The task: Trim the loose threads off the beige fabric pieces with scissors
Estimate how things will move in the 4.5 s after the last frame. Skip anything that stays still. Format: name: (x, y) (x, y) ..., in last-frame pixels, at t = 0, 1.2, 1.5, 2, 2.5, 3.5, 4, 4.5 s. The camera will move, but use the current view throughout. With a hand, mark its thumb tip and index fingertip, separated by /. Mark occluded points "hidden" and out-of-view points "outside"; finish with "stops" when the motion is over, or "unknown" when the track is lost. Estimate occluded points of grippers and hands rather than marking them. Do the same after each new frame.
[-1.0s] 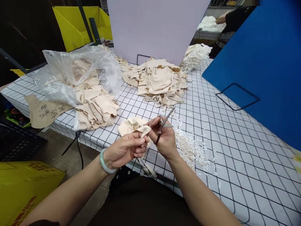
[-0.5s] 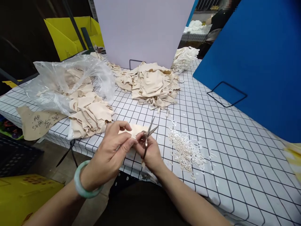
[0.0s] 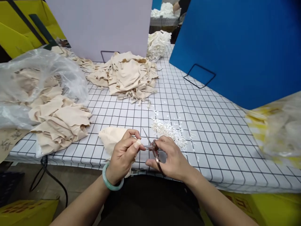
metal scissors: (152, 148) (162, 156) (171, 157) (132, 160) (135, 58) (140, 123) (172, 137) (133, 126)
beige fabric piece: (113, 139) (129, 139) (136, 140) (123, 144) (117, 68) (119, 72) stops
beige fabric piece: hidden hidden hidden hidden hidden (102, 123) (100, 124) (100, 139)
left hand: (138, 141)/(143, 151) (159, 149)/(163, 159) (169, 151)/(171, 161) (121, 160)/(125, 152) (115, 93)/(116, 83) (117, 140)/(119, 133) (125, 131)/(127, 138) (126, 158)/(135, 173)
right hand: (143, 161)/(155, 156) (155, 164)/(171, 168) (164, 161)/(179, 170) (134, 167)/(136, 159) (123, 70)/(130, 67) (130, 132)/(135, 129) (150, 149)/(154, 148) (119, 138)/(126, 132)

